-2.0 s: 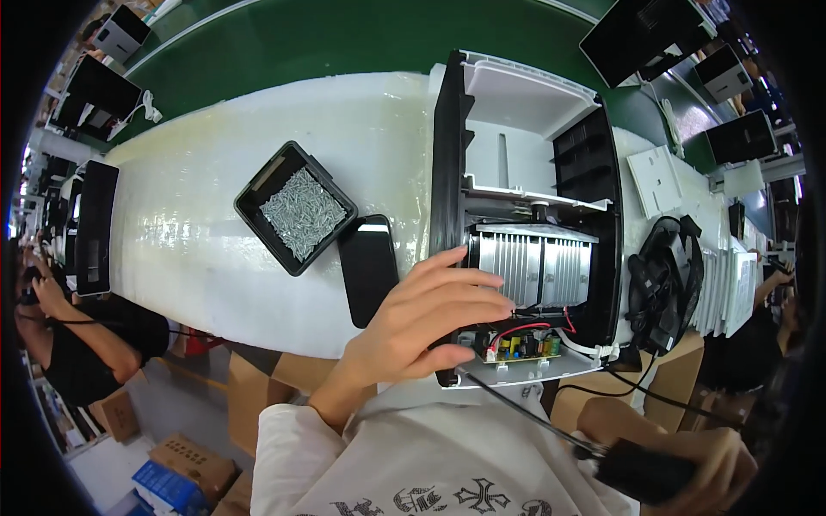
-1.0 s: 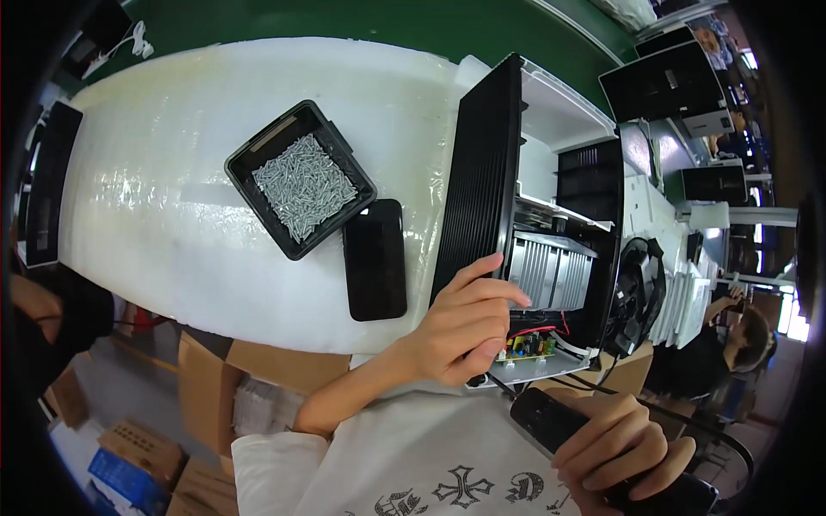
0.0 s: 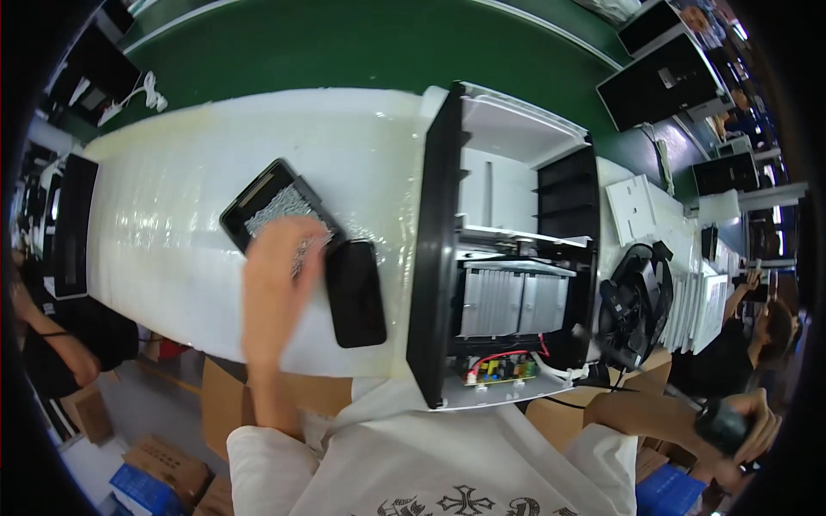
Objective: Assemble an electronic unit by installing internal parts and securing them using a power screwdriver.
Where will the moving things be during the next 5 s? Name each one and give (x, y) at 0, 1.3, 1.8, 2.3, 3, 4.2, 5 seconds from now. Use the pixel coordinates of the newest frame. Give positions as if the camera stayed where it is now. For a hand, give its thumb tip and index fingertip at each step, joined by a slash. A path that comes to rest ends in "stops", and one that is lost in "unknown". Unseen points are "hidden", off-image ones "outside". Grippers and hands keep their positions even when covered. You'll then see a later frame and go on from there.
black power screwdriver: (725, 428) (705, 384) (702, 386) (719, 340) (736, 243) (716, 245) (681, 385)
open black and white electronic unit: (506, 248) (506, 248) (506, 248) (509, 252) (513, 251) (528, 246) (548, 286)
left hand: (310, 245)/(318, 232) (585, 252)/(574, 260) (597, 259)/(586, 265) (513, 248)/(523, 238) (509, 247)/(520, 237) (484, 231)/(506, 195) (520, 203)/(539, 181)

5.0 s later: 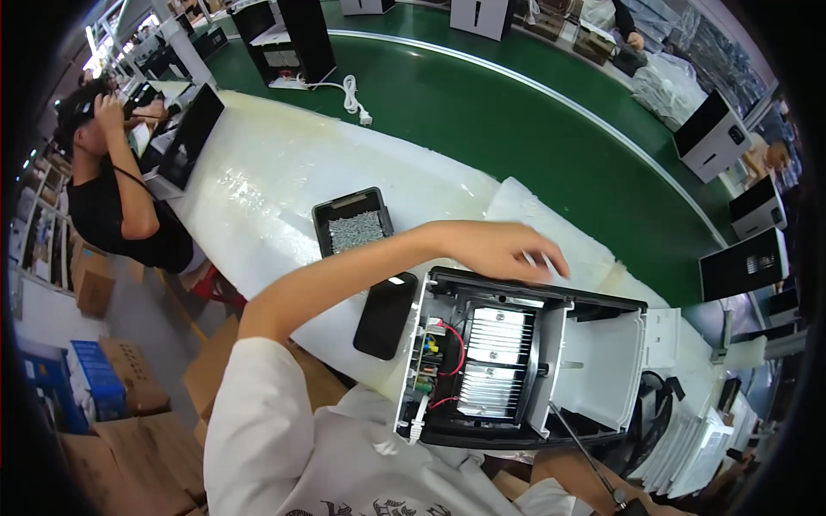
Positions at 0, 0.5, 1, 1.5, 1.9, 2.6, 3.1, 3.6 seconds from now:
black power screwdriver: (631, 508) (641, 505) (652, 500) (645, 508) (642, 513) (703, 302) (675, 285) (670, 281)
left hand: (526, 284)/(550, 274) (364, 249)/(360, 241) (490, 302)/(490, 310) (562, 315)/(545, 348) (570, 325)/(561, 331) (500, 300)/(490, 291) stops

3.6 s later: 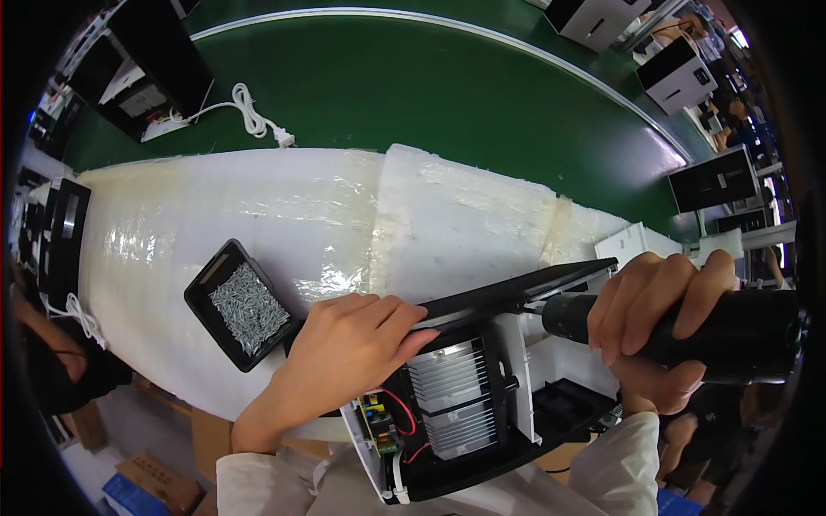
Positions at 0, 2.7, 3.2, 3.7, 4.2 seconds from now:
black power screwdriver: (678, 329) hidden hidden outside outside
open black and white electronic unit: (493, 379) (516, 353) (516, 353) (513, 310) (503, 307)
left hand: (420, 335)/(411, 319) (365, 437)/(359, 435) (425, 490)/(431, 463) (456, 447)/(463, 431) (453, 442)/(457, 433)

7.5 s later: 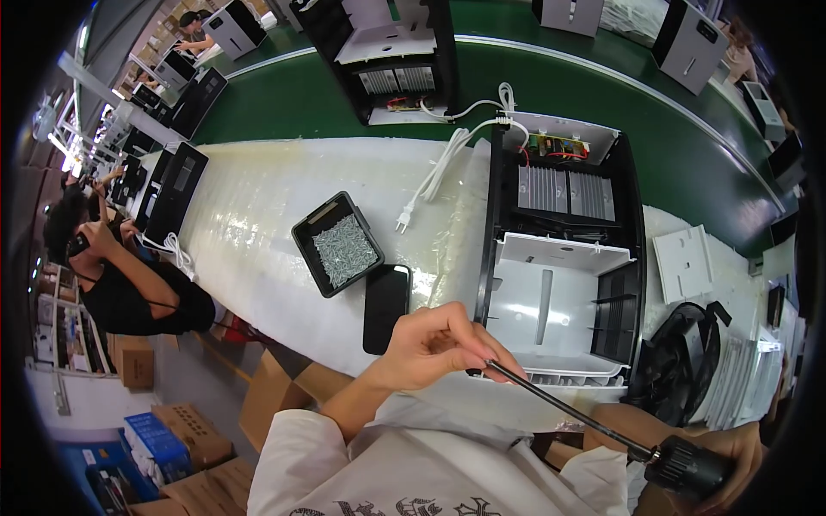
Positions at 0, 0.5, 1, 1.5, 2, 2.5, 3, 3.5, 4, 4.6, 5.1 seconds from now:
black power screwdriver: hidden hidden (713, 483) (720, 472) (718, 435) (712, 418) (698, 425) (704, 423) (696, 435) (731, 477) hidden
left hand: (472, 360)/(470, 350) (515, 389)/(537, 343) (502, 380)/(515, 359) (497, 377)/(512, 360) (499, 378)/(513, 360) (497, 375)/(514, 359) (496, 375)/(511, 359) (503, 375)/(515, 363) (511, 368)/(517, 364) (514, 365)/(518, 361) (557, 380)/(573, 357)

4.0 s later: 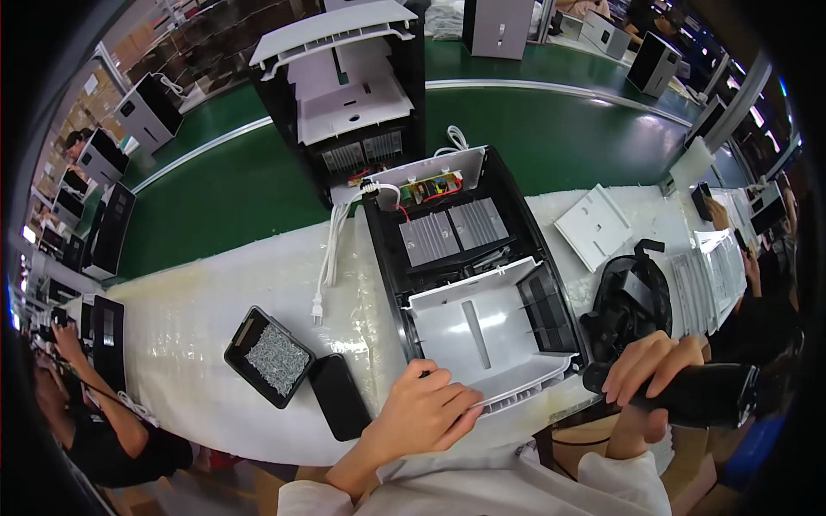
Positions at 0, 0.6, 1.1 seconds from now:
black power screwdriver: (671, 391) (731, 401) (730, 427)
left hand: (472, 406)/(476, 400) (474, 402)/(476, 397) (521, 393)/(527, 367)
right hand: (633, 437)/(652, 386) (741, 445)/(751, 392) unknown

